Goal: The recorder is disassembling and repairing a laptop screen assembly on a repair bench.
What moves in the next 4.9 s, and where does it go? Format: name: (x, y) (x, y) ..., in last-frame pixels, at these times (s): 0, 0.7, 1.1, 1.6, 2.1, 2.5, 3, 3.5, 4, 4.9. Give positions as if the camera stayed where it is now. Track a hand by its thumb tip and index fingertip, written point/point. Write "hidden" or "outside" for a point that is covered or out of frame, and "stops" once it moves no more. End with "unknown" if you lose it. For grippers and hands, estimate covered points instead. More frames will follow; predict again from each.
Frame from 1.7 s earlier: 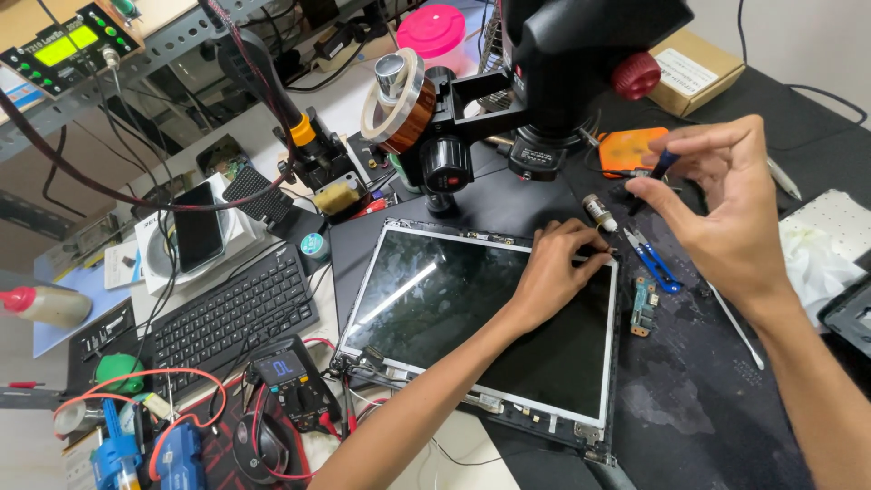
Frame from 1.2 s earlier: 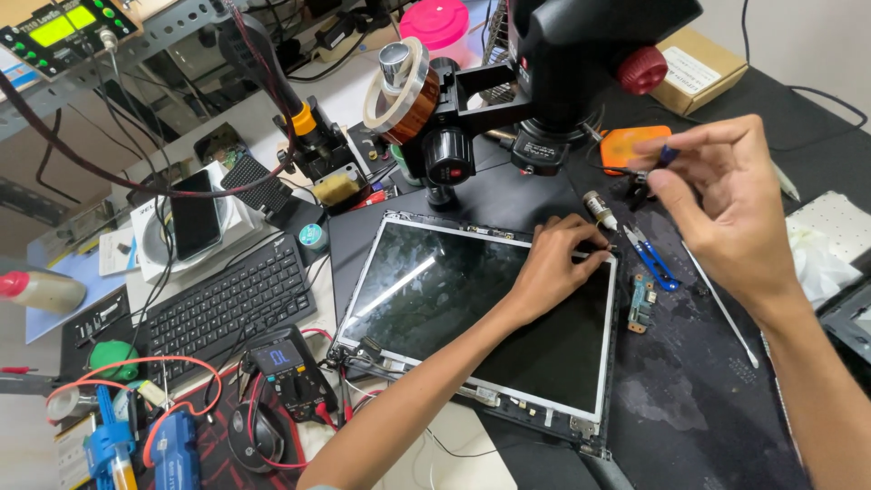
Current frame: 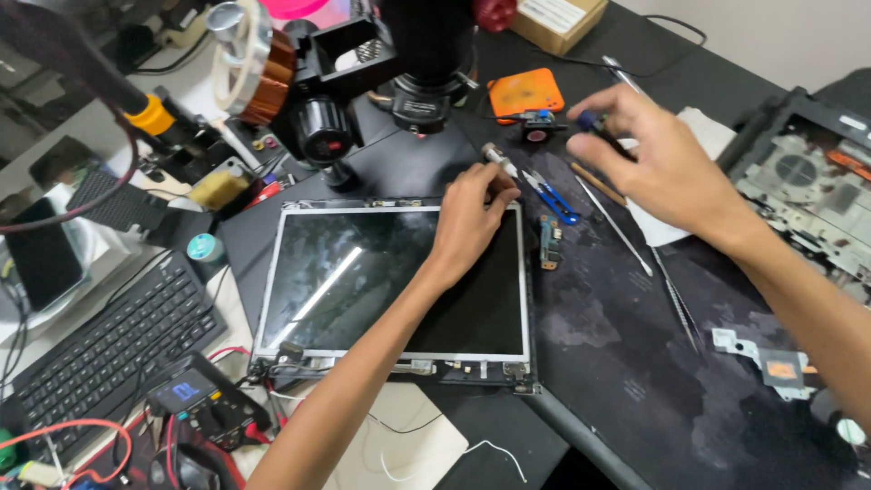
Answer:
blue-capped precision screwdriver: (615, 146) (725, 170) (630, 277) (629, 298) stops
metal hinge with long thin bracket: (528, 333) (528, 333) (528, 333) (528, 333) (535, 333) (531, 332) (573, 309) (822, 222) outside hidden
left hand: (515, 194)/(508, 189) (615, 209)/(612, 204) (513, 248)/(513, 237) (468, 350)/(485, 322) (466, 348)/(486, 320) (477, 342)/(486, 323) (549, 308)/(553, 296) (657, 321)/(662, 304) (659, 319)/(665, 301) (328, 317)/(306, 288)
right hand: (583, 143)/(589, 106) (684, 165)/(680, 155) (596, 253)/(595, 235) (545, 404)/(542, 366) (552, 392)/(551, 368) (549, 391)/(545, 371) (606, 382)/(606, 363) (819, 224)/(861, 220) (830, 168)/outside (526, 302)/(530, 270)

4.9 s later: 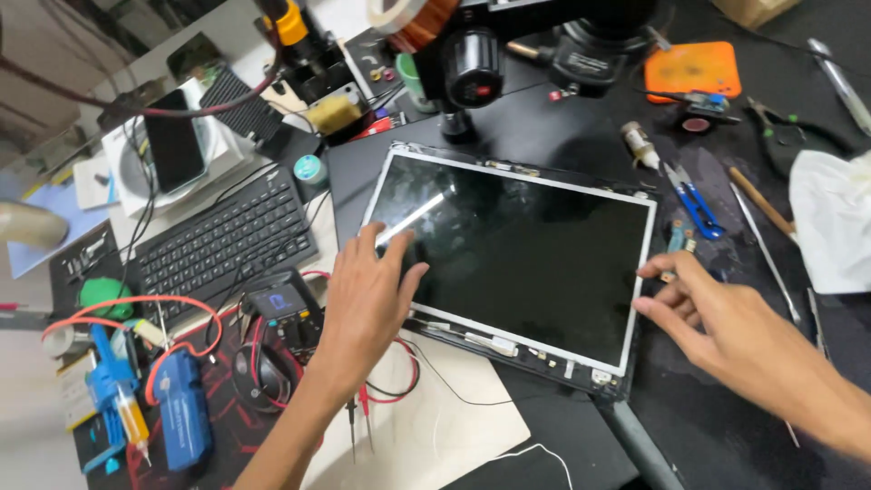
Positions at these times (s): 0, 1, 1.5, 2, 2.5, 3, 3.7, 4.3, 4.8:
laptop screen assembly: (506, 261) (528, 224) (530, 212) (523, 220) stops
blue-capped precision screwdriver: (748, 338) (748, 338) (748, 338) (536, 179) (311, 154) (325, 160) (290, 167) (296, 173) (297, 183)
left hand: (425, 268)/(410, 233) (497, 373)/(448, 300) (420, 328)/(418, 296) (412, 285)/(381, 252) (406, 265)/(367, 235) stops
right hand: (639, 311)/(650, 278) (671, 165)/(673, 127) (717, 314)/(744, 276) (523, 166)/(499, 137) (337, 160)/(326, 101) (343, 167)/(333, 107) (288, 165)/(292, 130) (295, 156)/(298, 130) (289, 171)/(294, 138)

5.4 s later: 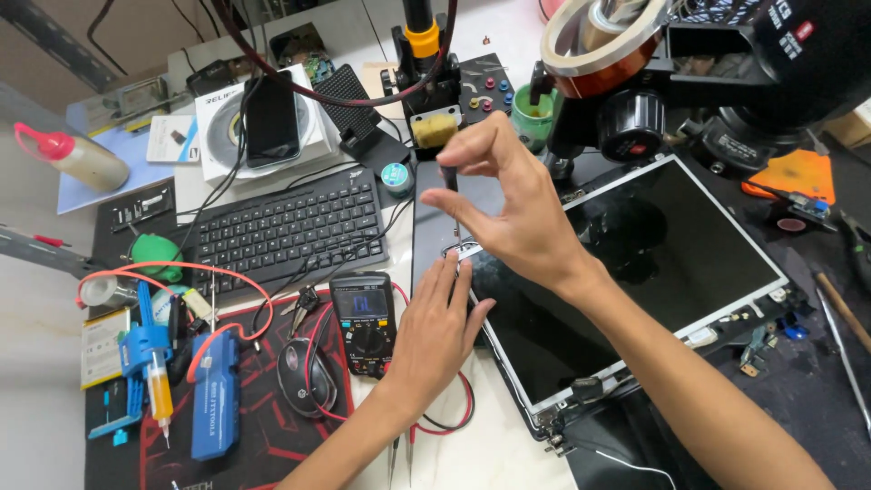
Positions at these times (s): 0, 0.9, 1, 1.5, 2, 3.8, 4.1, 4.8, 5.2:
blue-capped precision screwdriver: (453, 193) (459, 204) (458, 205) (466, 203) (633, 187) hidden outside (722, 328) (597, 373)
left hand: (490, 303)/(463, 260) (490, 306)/(464, 265) (490, 307)/(465, 265) (489, 306)/(465, 265) (487, 304)/(469, 261) (760, 383)/(748, 350) (601, 416)/(585, 377) (522, 410)/(519, 358) (519, 412)/(512, 367)
right hand: (433, 192)/(451, 159) (442, 196)/(454, 165) (445, 192)/(455, 164) (454, 198)/(464, 157) (660, 172)/(719, 120) unknown

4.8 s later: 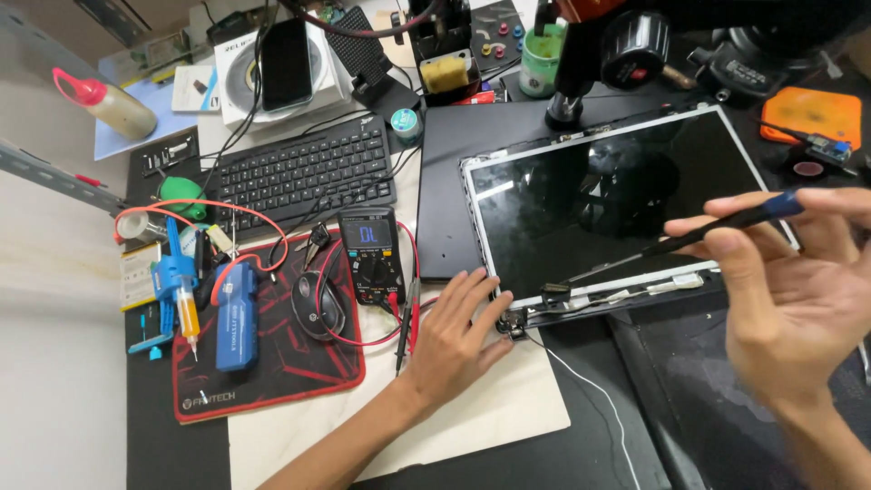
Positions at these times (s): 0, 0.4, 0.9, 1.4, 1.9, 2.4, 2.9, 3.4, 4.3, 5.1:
blue-capped precision screwdriver: (680, 241) (557, 285) (563, 282) (559, 283) (541, 289) (539, 274) (552, 271) (540, 268) (538, 276) (540, 269)
left hand: (509, 344)/(504, 294) (505, 345)/(498, 302) (491, 336)/(510, 316) (491, 340)/(511, 318) (500, 339)/(497, 302) (502, 334)/(500, 301) stops
right hand: (725, 228)/(782, 192) (575, 297)/(611, 254) (581, 287)/(628, 246) (575, 292)/(619, 254) (558, 295)/(584, 257) (545, 290)/(557, 252) (555, 284)/(582, 250) (557, 273)/(572, 237) (559, 287)/(575, 250) (552, 288)/(567, 243)

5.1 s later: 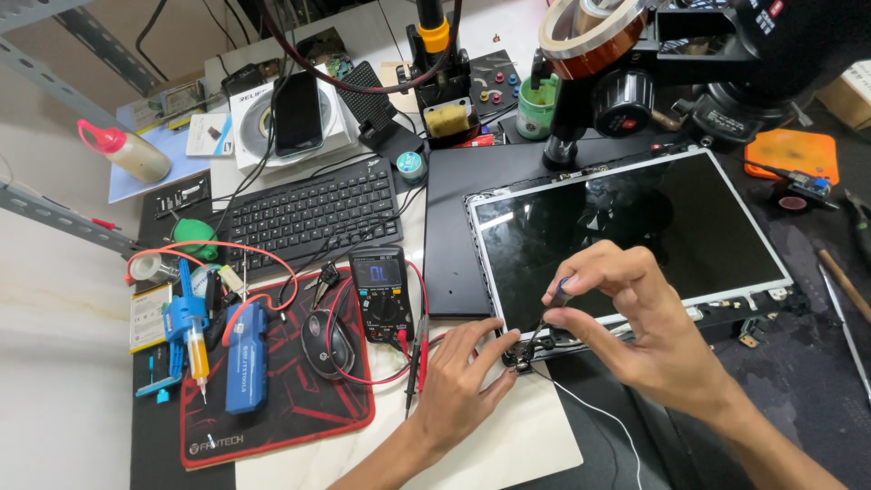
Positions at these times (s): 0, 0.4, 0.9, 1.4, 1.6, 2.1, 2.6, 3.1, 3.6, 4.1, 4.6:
blue-capped precision screwdriver: (551, 309) (557, 305) (598, 312) hidden outside outside outside outside (702, 415) (748, 430) outside
metal hinge with long thin bracket: (494, 302) (494, 302) (494, 302) (494, 302) (494, 302) (494, 302) (494, 302) (494, 302) (498, 350) (505, 350) (648, 372)
left hand: (513, 375)/(513, 335) (522, 380)/(507, 327) (507, 352)/(498, 337) (514, 347)/(504, 338) (580, 355)/(570, 343) (813, 341)/(821, 335) (854, 343)/outside (737, 322)/(732, 298) (487, 322)/(513, 316) (478, 327)/(519, 317) (610, 355)/(656, 337)
right hand: (563, 327)/(578, 283) (578, 299)/(590, 252) (589, 297)/(616, 251) (791, 250)/(835, 189) (856, 300)/outside outside outside (821, 341)/(816, 307) (582, 412)/(543, 377) (589, 412)/(559, 372) outside/(701, 444)

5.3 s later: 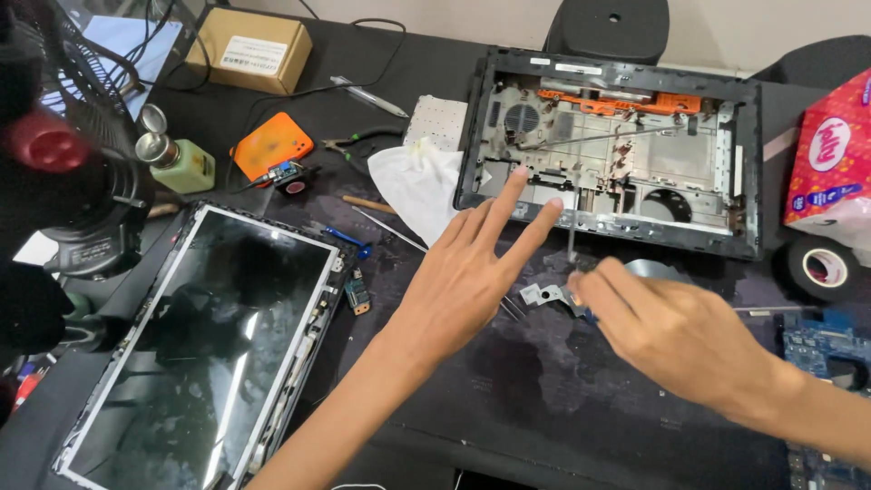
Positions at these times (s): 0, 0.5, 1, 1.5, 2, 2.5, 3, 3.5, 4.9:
laptop screen assembly: (207, 365) (207, 365) (207, 365) (179, 387) (191, 430) (218, 481) (297, 407) (292, 370) (242, 370)
blue-capped precision screwdriver: (694, 308) (515, 181) (222, 393) outside outside outside outside outside hidden
metal hinge with long thin bracket: (573, 238) (593, 156) hidden hidden hidden hidden hidden hidden hidden
left hand: (490, 259)/(551, 194) (451, 310)/(459, 268) (288, 420)/(240, 375) (257, 484)/(230, 422) outside outside outside outside/(210, 450) (210, 432)/(176, 384)
right hand: (591, 306)/(587, 284) (541, 164)/(562, 148) (415, 264)/(395, 238) (376, 275)/(366, 245) (273, 311)/(260, 287) (297, 379)/(296, 331) (429, 352)/(451, 336) (414, 350)/(420, 310) (385, 318)/(374, 305)

